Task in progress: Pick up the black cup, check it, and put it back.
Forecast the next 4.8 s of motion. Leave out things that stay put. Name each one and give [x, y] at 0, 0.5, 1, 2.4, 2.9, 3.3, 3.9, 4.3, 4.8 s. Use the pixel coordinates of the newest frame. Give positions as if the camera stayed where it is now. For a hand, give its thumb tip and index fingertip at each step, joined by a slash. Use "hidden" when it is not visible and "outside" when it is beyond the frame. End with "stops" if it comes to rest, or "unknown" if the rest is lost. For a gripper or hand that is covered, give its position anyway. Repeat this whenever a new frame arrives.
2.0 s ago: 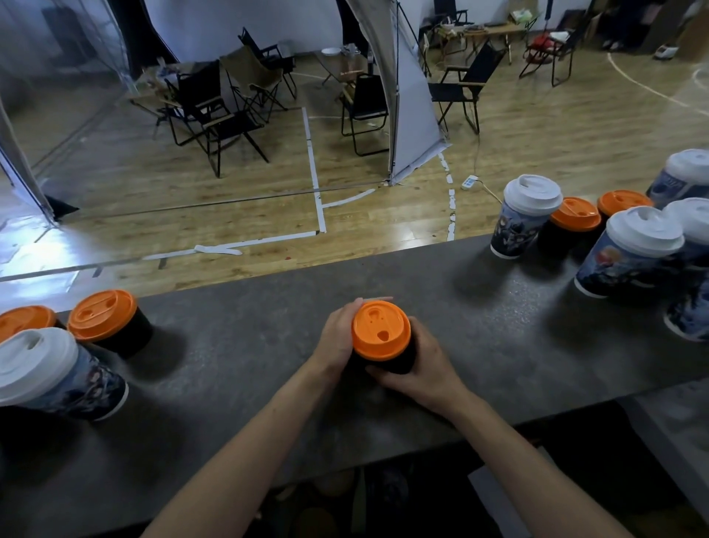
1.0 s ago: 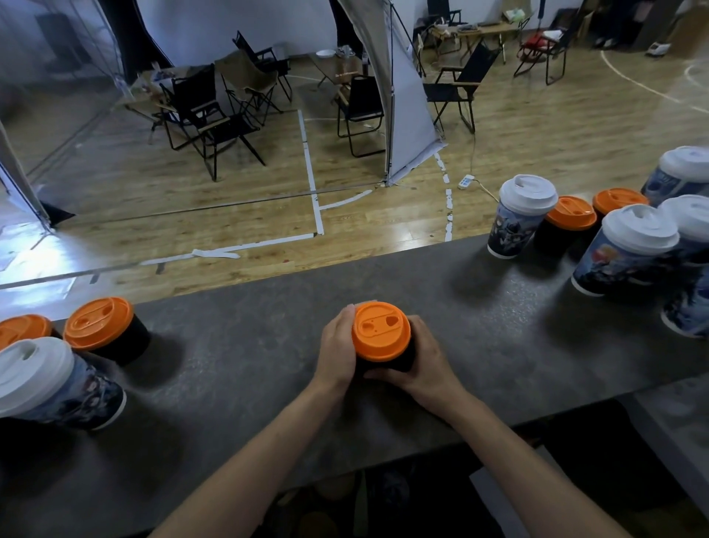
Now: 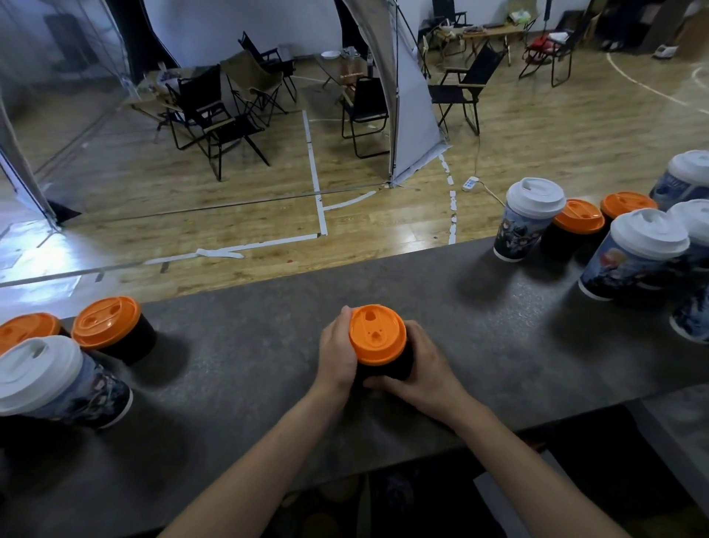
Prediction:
black cup with orange lid: [380, 342] [382, 342] [384, 346] [382, 341] [389, 318] [374, 308] [359, 317] [360, 310] [356, 319]
left hand: [347, 308]/[374, 325] [347, 310]/[378, 331] [351, 310]/[386, 319] [345, 311]/[378, 325] [360, 273]/[371, 280] [365, 298]/[366, 279] [354, 304]/[361, 284] [352, 301]/[366, 289] [352, 306]/[358, 285]
right hand: [367, 377]/[385, 326] [367, 376]/[385, 325] [372, 378]/[382, 323] [370, 373]/[385, 325] [393, 329]/[397, 321] [387, 311]/[364, 322] [376, 303]/[331, 351] [390, 297]/[323, 349] [382, 304]/[327, 366]

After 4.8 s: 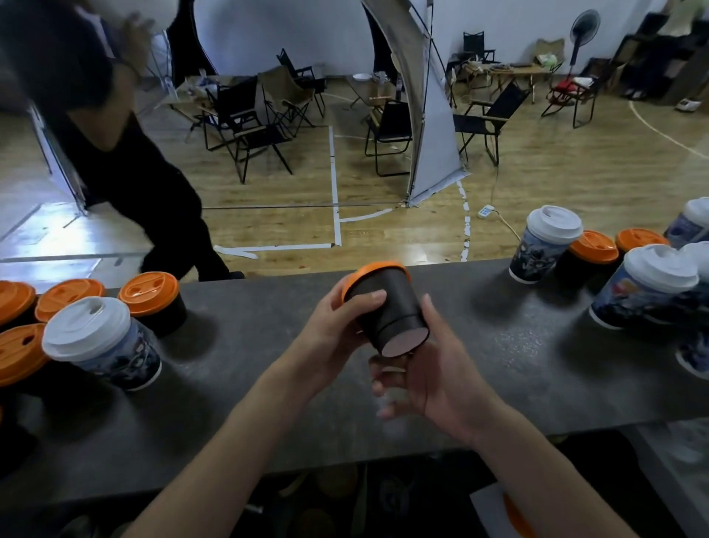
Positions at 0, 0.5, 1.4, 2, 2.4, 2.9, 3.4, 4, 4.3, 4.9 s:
black cup with orange lid: [387, 308] [388, 315] [391, 296] [381, 300] [384, 298] [394, 293] [390, 298] [386, 297] [389, 298] [395, 305]
left hand: [386, 295]/[388, 282] [391, 307]/[393, 286] [395, 296]/[390, 270] [385, 287]/[388, 272] [388, 287]/[390, 272] [396, 280]/[389, 266] [389, 279]/[384, 273] [381, 287]/[372, 272] [376, 292]/[372, 278] [395, 294]/[377, 294]
right hand: [413, 296]/[356, 348] [413, 302]/[360, 346] [420, 284]/[369, 328] [402, 291]/[359, 332] [411, 288]/[364, 327] [384, 316]/[417, 297] [381, 331]/[419, 291] [390, 314]/[409, 292] [393, 312]/[410, 292] [387, 329]/[421, 294]

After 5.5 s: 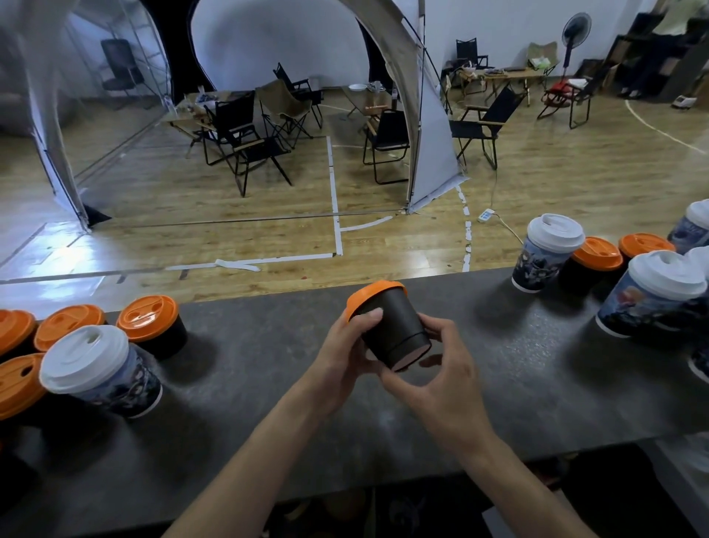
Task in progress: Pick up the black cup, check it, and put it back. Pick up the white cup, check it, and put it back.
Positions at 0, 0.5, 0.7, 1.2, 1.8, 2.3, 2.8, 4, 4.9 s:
black cup with orange lid: [389, 324] [396, 338] [396, 331] [392, 337] [396, 338] [400, 335] [394, 322] [79, 460] [79, 460]
left hand: [382, 313]/[393, 309] [387, 319]/[396, 317] [385, 314]/[393, 309] [387, 327]/[391, 313] [385, 327]/[389, 312] [361, 323]/[402, 330] [375, 310]/[390, 309] [147, 496]/[79, 509] [552, 300]/[521, 250]
right hand: [375, 374]/[413, 318] [384, 371]/[414, 316] [378, 373]/[417, 322] [382, 378]/[412, 318] [386, 376]/[416, 317] [384, 355]/[415, 310] [379, 357]/[420, 302] [214, 432]/[213, 391] [608, 309]/[618, 283]

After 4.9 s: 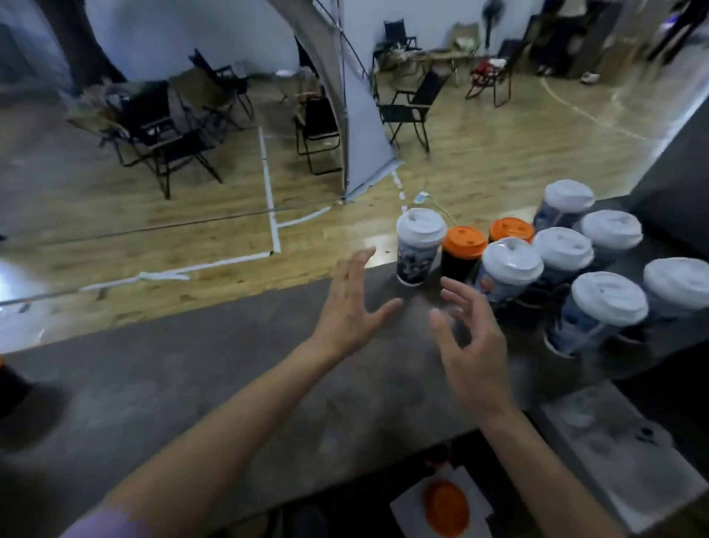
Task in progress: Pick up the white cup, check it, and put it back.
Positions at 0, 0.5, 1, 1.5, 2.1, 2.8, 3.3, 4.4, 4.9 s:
illustrated cup with white lid: [503, 275] [497, 278] [394, 307] [329, 334] [331, 336] [334, 334] [328, 339] stops
illustrated cup with white lid: [419, 246] [418, 259] [204, 330] [198, 338] stops
left hand: [400, 302]/[371, 253] [440, 253]/[435, 224] [226, 327]/[195, 294] [226, 334]/[191, 298] [343, 345]/[305, 302] [290, 316]/[319, 309] [298, 312]/[325, 309] [297, 313]/[329, 317] [296, 314]/[330, 314]
right hand: [432, 310]/[443, 282] [479, 271]/[512, 243] [384, 311]/[399, 278] [310, 356]/[332, 284] [324, 379]/[332, 325] [323, 381]/[328, 327] [319, 384]/[328, 324] [316, 383]/[323, 323] [319, 380]/[322, 328]

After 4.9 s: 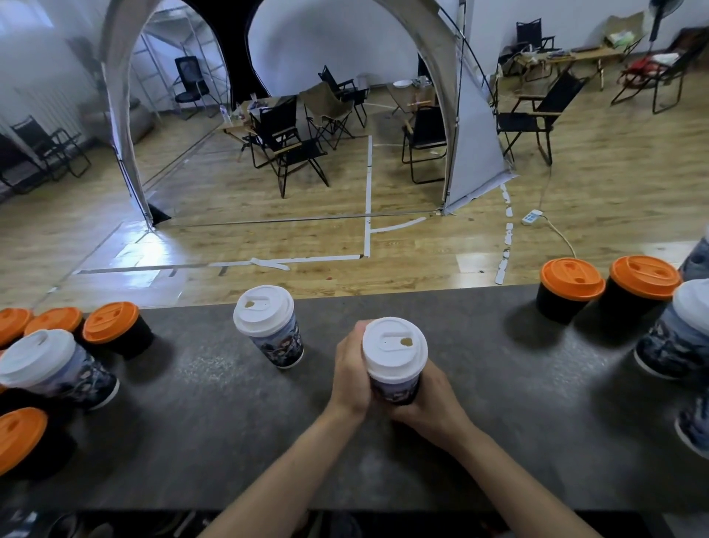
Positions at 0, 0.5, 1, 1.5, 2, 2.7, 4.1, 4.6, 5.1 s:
left hand: [361, 325]/[394, 333] [375, 315]/[399, 336] [362, 321]/[388, 335] [369, 317]/[393, 327] [366, 323]/[389, 334] [373, 315]/[392, 331] [379, 309]/[402, 329] [368, 321]/[390, 335] [370, 309]/[392, 330]
right hand: [373, 397]/[386, 344] [368, 398]/[384, 350] [366, 398]/[390, 339] [371, 400]/[388, 342] [363, 408]/[386, 341] [370, 400]/[384, 351] [374, 398]/[387, 353] [371, 398]/[389, 339] [368, 398]/[386, 343]

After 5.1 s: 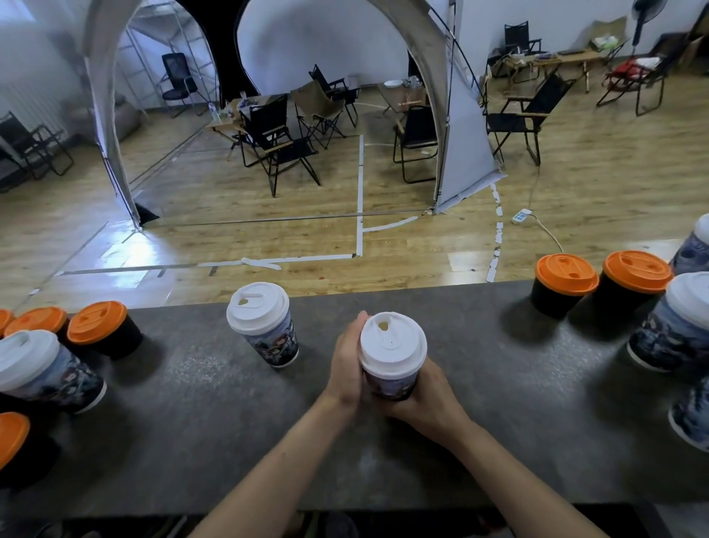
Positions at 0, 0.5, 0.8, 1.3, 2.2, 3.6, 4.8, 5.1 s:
illustrated cup with white lid: [392, 354] [393, 359] [393, 355] [395, 353] [392, 359] [388, 357] [367, 238] [354, 237]
left hand: [369, 304]/[390, 326] [350, 328]/[383, 335] [363, 314]/[391, 329] [360, 319]/[390, 328] [373, 312]/[400, 325] [363, 314]/[388, 326] [343, 167]/[377, 192] [281, 143]/[372, 178]
right hand: [367, 395]/[384, 339] [365, 406]/[384, 339] [370, 400]/[385, 343] [369, 392]/[386, 340] [374, 398]/[383, 349] [365, 402]/[379, 347] [339, 324]/[397, 261] [328, 318]/[389, 221]

